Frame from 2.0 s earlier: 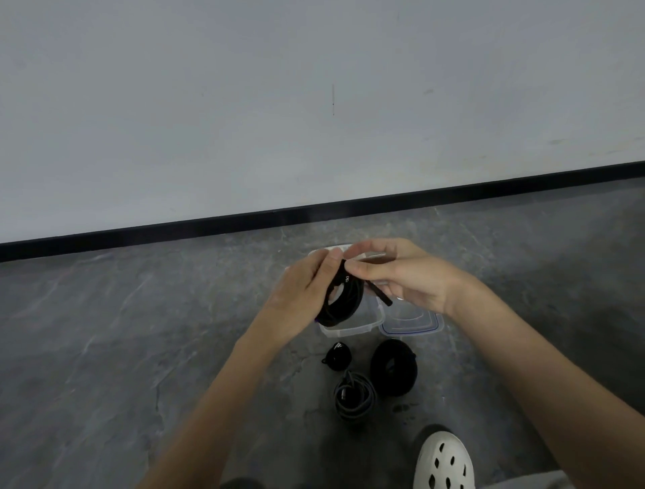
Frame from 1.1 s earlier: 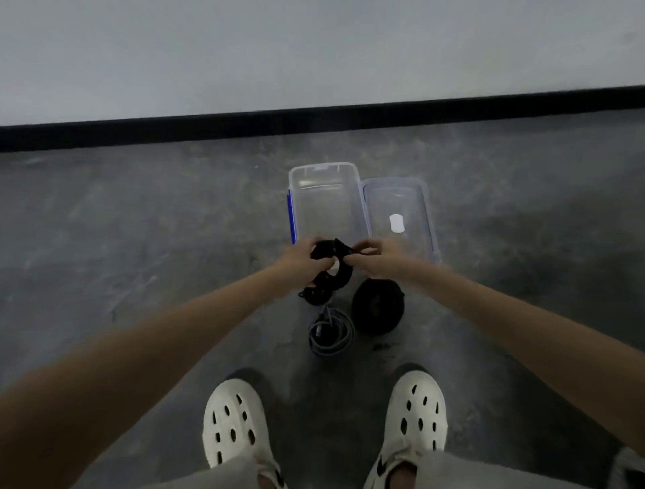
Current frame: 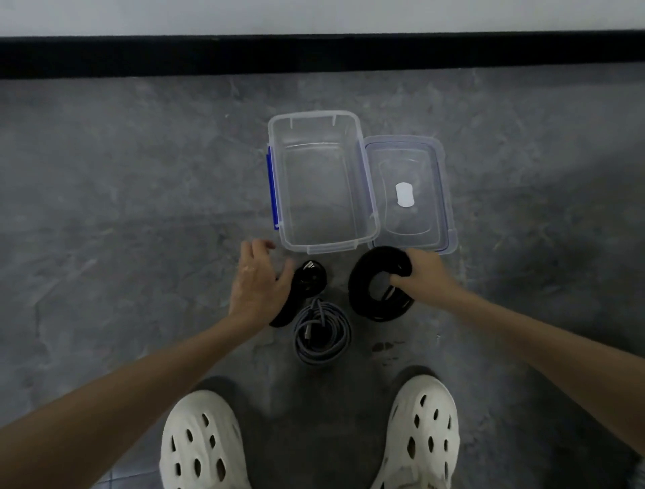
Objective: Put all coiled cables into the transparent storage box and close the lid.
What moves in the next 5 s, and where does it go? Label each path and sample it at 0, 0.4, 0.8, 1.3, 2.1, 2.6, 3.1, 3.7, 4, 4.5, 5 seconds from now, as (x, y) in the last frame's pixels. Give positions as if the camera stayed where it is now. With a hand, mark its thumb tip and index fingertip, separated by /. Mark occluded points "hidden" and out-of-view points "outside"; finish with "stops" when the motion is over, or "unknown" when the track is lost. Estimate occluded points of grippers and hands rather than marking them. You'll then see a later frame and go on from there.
medium black cable coil: (283, 305) (283, 305) (283, 305) (283, 305) (283, 305) (283, 305) (283, 305) (283, 305) (255, 319) (290, 220) (286, 213)
large black cable coil: (382, 283) (348, 182) (319, 238) (307, 249) stops
gray cable coil: (321, 332) (321, 332) (321, 332) (321, 332) (339, 340) (305, 178) (302, 186) (295, 181) stops
transparent storage box: (321, 182) (319, 179) (312, 209) (310, 216) stops
left hand: (288, 261)/(273, 247) (290, 234)/(277, 198) (288, 264)/(269, 224) (290, 266)/(266, 229) (289, 271)/(264, 231) (294, 269)/(273, 227) (294, 270)/(274, 228) (281, 262)/(276, 229) (278, 261)/(272, 228) (279, 262)/(275, 225) (278, 261)/(266, 223)
right hand: (391, 276)/(397, 265) (359, 184)/(369, 169) (327, 234)/(339, 222) (321, 237)/(321, 229) (340, 338)/(346, 314) (304, 178)/(316, 173) (308, 178)/(324, 181) (270, 320)/(249, 309) (269, 321)/(249, 305) (287, 242)/(297, 191) (285, 235)/(290, 184)

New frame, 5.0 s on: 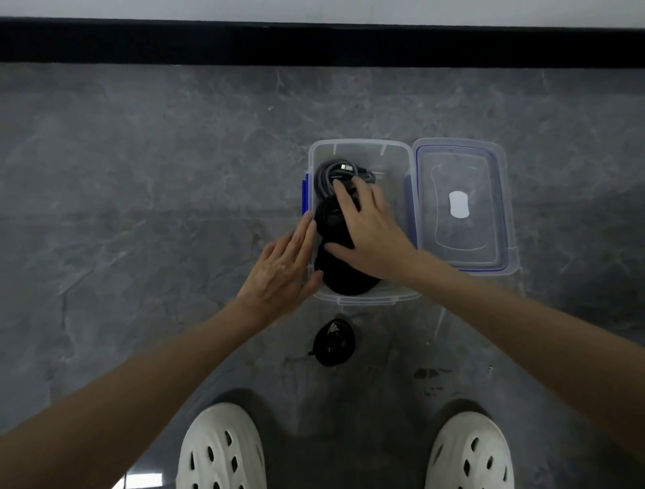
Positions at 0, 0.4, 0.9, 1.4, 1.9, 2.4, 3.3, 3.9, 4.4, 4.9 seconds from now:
small black cable coil: (334, 343) (327, 339) (345, 273) (378, 218) (385, 212) stops
transparent box lid: (463, 206) (463, 206) (463, 206) (463, 206) (463, 206) (480, 177) (355, 220) (362, 219) stops
left hand: (321, 270)/(309, 226) (322, 269)/(308, 226) (321, 269)/(308, 226) (322, 271)/(308, 230) (323, 269)/(309, 227) (321, 267)/(310, 226) (316, 222)/(299, 202) (318, 218)/(313, 210) (317, 213)/(317, 220) (319, 216)/(315, 210)
right hand: (330, 241)/(339, 185) (342, 357)/(308, 334) (345, 295)/(329, 256) (377, 233)/(388, 201) (433, 208)/(438, 213) (465, 207)/(468, 210) (404, 239)/(405, 242) (407, 230)/(416, 249) (407, 214)/(404, 220) (405, 212)/(410, 206)

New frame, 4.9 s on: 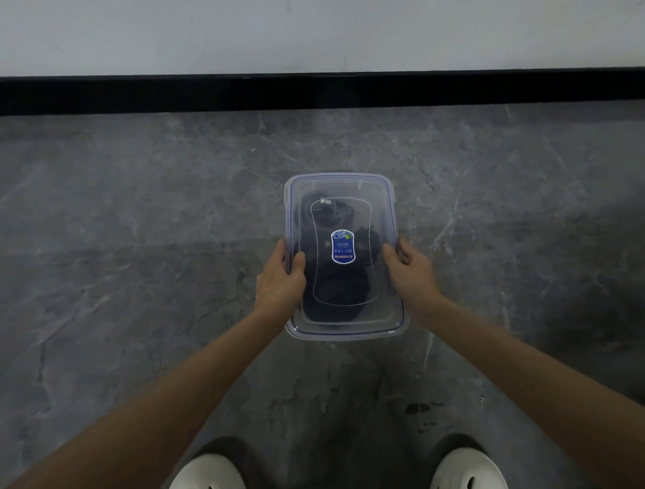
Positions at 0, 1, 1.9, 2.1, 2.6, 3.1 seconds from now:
left hand: (301, 253)/(297, 247) (299, 252)/(294, 265) (303, 231)/(284, 236) (301, 222)/(294, 221) (298, 218)/(292, 230) (300, 221)/(286, 217)
right hand: (385, 245)/(390, 238) (389, 247)/(396, 262) (388, 247)/(391, 258) (386, 237)/(388, 244) (385, 230)/(389, 250) (383, 228)/(386, 233)

